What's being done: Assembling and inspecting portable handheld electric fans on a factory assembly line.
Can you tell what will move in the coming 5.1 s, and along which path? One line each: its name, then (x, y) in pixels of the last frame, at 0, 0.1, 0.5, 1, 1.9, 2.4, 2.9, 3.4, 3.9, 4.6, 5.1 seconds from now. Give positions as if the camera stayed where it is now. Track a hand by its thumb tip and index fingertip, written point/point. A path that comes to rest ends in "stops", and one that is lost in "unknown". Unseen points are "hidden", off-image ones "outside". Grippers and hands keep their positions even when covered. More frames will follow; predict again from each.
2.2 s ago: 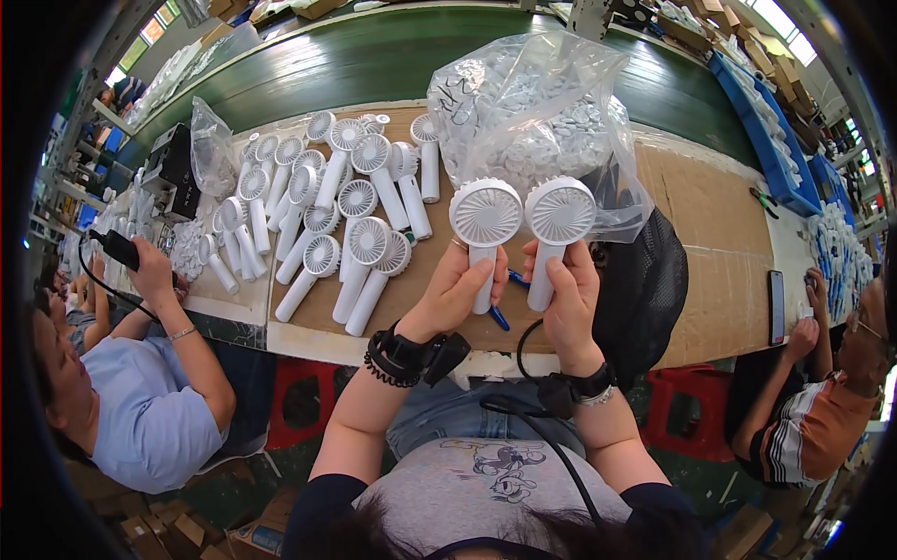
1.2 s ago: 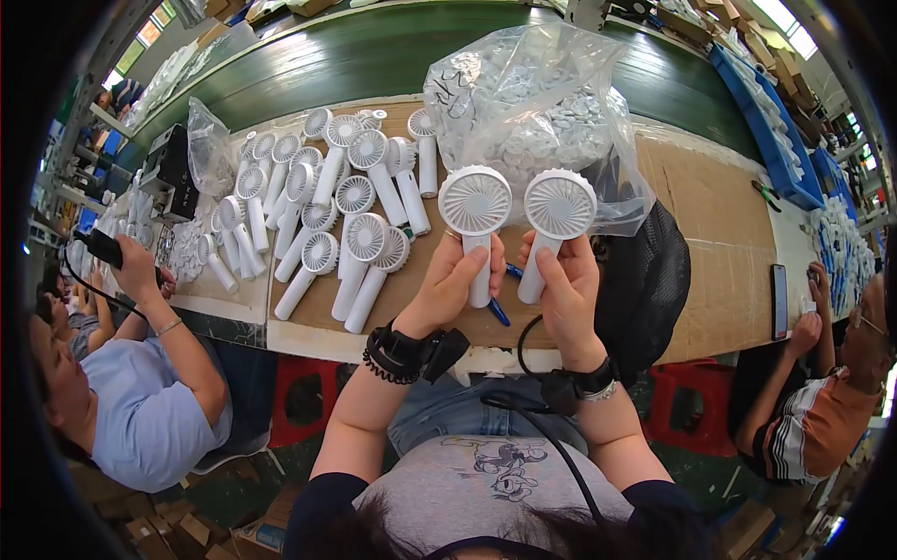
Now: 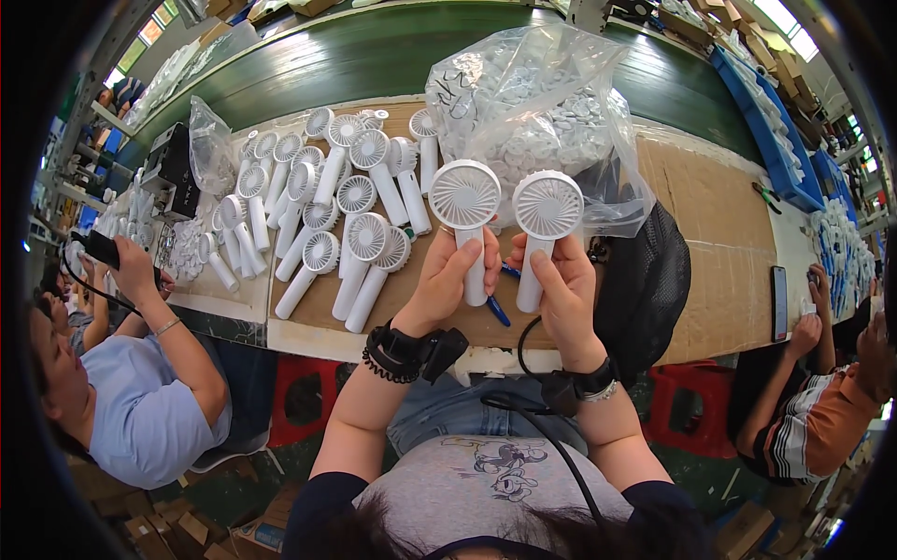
white handheld fan: (541, 238) (539, 238) (540, 237) (536, 238) (536, 242) (544, 236) (543, 231) (543, 244) (575, 268) (563, 274) (569, 278)
right hand: (537, 255)/(533, 224) (537, 253)/(527, 228) (543, 247)/(525, 231) (539, 253)/(523, 231) (536, 256)/(526, 225) (546, 247)/(532, 222) (557, 239)/(529, 222) (572, 242)/(550, 210) (617, 252)/(554, 261) (597, 257)/(540, 274) (583, 258)/(558, 289)

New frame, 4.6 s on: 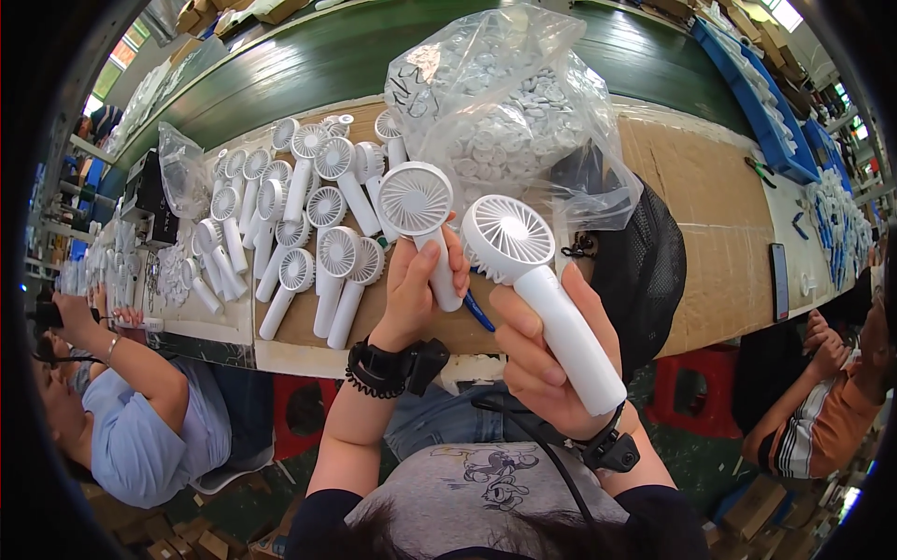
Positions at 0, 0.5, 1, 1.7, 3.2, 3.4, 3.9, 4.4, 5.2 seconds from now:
white handheld fan: (428, 231) (430, 231) (433, 232) (436, 231) (436, 379) (214, 303) (246, 193) hidden hidden
white handheld fan: (538, 284) (546, 287) (545, 287) (572, 282) (667, 332) (646, 315) (635, 311) (600, 333) (609, 371)
left hand: (432, 240)/(448, 211) (435, 239)/(450, 210) (437, 239)/(457, 226) (441, 240)/(457, 240) (417, 373)/(405, 356) (256, 315)/(219, 286) (256, 206)/(234, 192) (372, 285)/(366, 248) (544, 380)/(538, 341)
right hand: (576, 262)/(512, 287) (562, 263)/(533, 303) (567, 263)/(516, 287) (598, 262)/(537, 262) (681, 311)/(648, 315) (668, 302)/(628, 299) (656, 293)/(601, 270) (627, 354)/(571, 297) (598, 430)/(574, 330)

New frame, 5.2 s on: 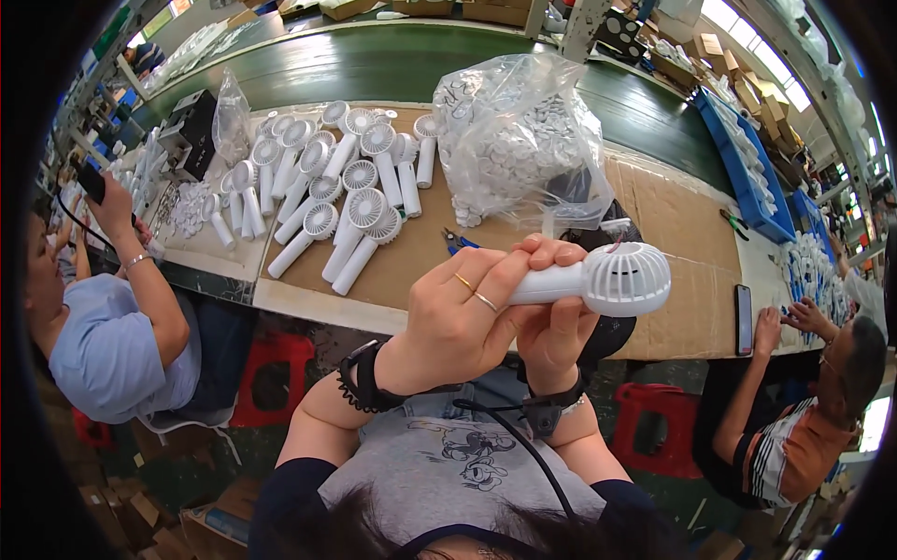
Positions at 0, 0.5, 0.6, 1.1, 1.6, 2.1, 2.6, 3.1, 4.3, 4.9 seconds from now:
white handheld fan: (577, 281) (570, 272) (568, 264) (520, 213) (518, 218) (521, 231) (518, 231) (515, 232) (484, 226) (511, 235)
left hand: (527, 298)/(527, 252) (529, 295)/(526, 254) (528, 289)/(525, 248) (499, 241)/(505, 222) (501, 250)/(509, 224) (501, 256)/(510, 229) (498, 259)/(508, 233) (495, 260)/(505, 233) (452, 239)/(486, 259) (474, 245)/(506, 278)
right hand: (570, 317)/(553, 248) (568, 295)/(551, 247) (562, 278)/(547, 236) (512, 242)/(505, 200) (513, 243)/(503, 206) (512, 249)/(503, 219) (508, 253)/(499, 224) (507, 253)/(498, 225) (485, 262)/(473, 226) (570, 179)/(534, 187)

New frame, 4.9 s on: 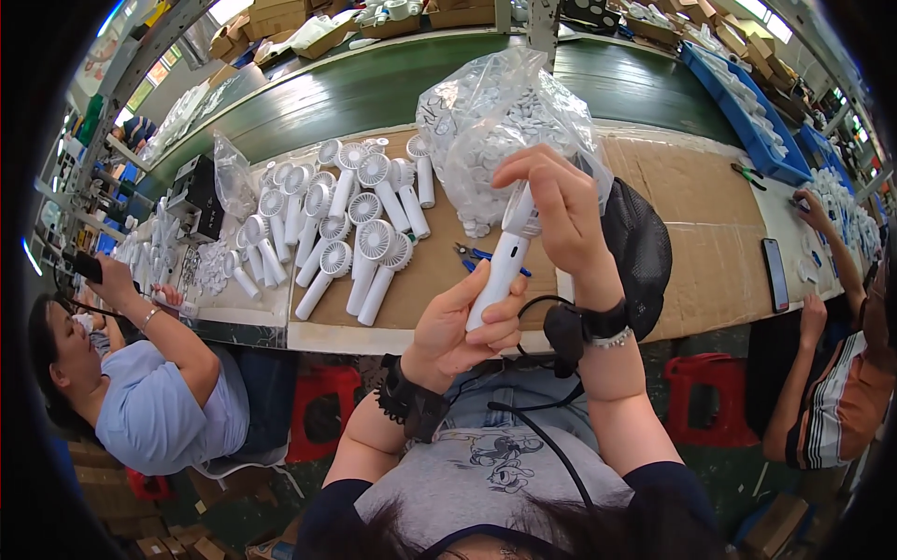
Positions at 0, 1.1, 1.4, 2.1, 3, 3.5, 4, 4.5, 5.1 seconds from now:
white handheld fan: (512, 245) (534, 269) (513, 284) (482, 315) (528, 310) (556, 283) (563, 267) (537, 253) (474, 253)
left hand: (480, 260)/(517, 287) (503, 273)/(540, 314) (487, 263)/(525, 312) (493, 284)/(501, 316) (491, 271)/(485, 286) (518, 293)/(497, 280) (535, 317)/(514, 273) (521, 302)/(500, 269) (474, 300)/(454, 265)
right hand: (554, 178)/(525, 191) (579, 194)/(553, 227) (546, 220)/(529, 242) (478, 292)/(479, 280) (479, 327)/(497, 282) (517, 304)/(531, 251) (548, 286)/(538, 237) (533, 270)/(517, 243) (466, 274)/(453, 244)

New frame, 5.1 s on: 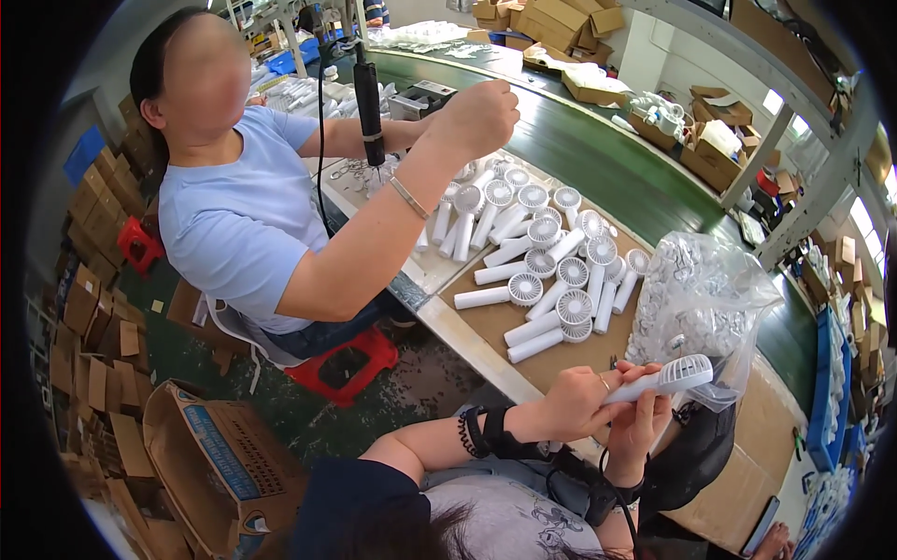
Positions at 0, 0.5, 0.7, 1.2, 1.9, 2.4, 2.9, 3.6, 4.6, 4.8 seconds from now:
white handheld fan: (656, 381) (641, 375) (639, 371) (639, 377) (637, 370) (640, 369) (636, 371) (639, 372) (643, 392) (642, 392)
left hand: (622, 409)/(630, 376) (609, 406)/(617, 368) (608, 404)/(613, 371) (614, 402)/(608, 384) (615, 392)/(614, 373) (620, 390)/(617, 377) (617, 391)/(613, 379) (617, 393)/(616, 377) (620, 418)/(619, 395) (618, 417)/(616, 395)
right hand: (650, 394)/(649, 364) (637, 387)/(628, 360) (635, 381)/(627, 357) (639, 380)/(627, 365) (638, 367)/(624, 362) (643, 369)/(628, 362) (643, 369)/(629, 363) (642, 372)/(628, 369) (645, 390)/(631, 389) (644, 393)/(631, 389)

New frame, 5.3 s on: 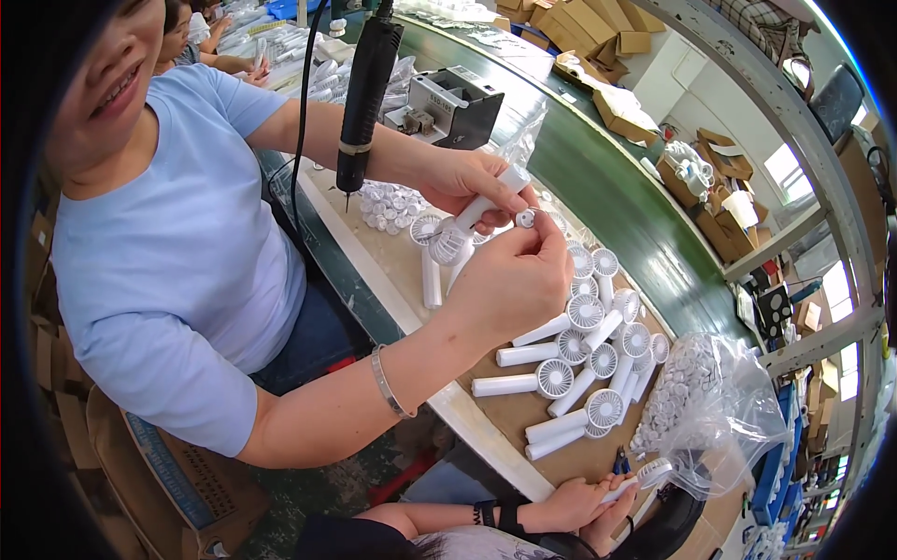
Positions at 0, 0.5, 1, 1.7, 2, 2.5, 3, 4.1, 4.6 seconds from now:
white handheld fan: (636, 480) (634, 485) (635, 487) (641, 482) (640, 486) (640, 490) (638, 481) (636, 495) (645, 527)
left hand: (608, 503)/(609, 477) (608, 506)/(608, 479) (611, 508)/(603, 496) (616, 504)/(609, 490) (617, 505)/(609, 493) (616, 502)/(607, 491) (613, 499)/(605, 486) (612, 511)/(613, 495) (609, 539)/(625, 518)
right hand: (637, 485)/(627, 474) (635, 487)/(625, 475) (623, 517)/(615, 512) (646, 480)/(632, 453) (642, 492)/(627, 466) (646, 506)/(637, 479) (632, 536)/(629, 510) (607, 520)/(611, 499) (632, 533)/(618, 519)

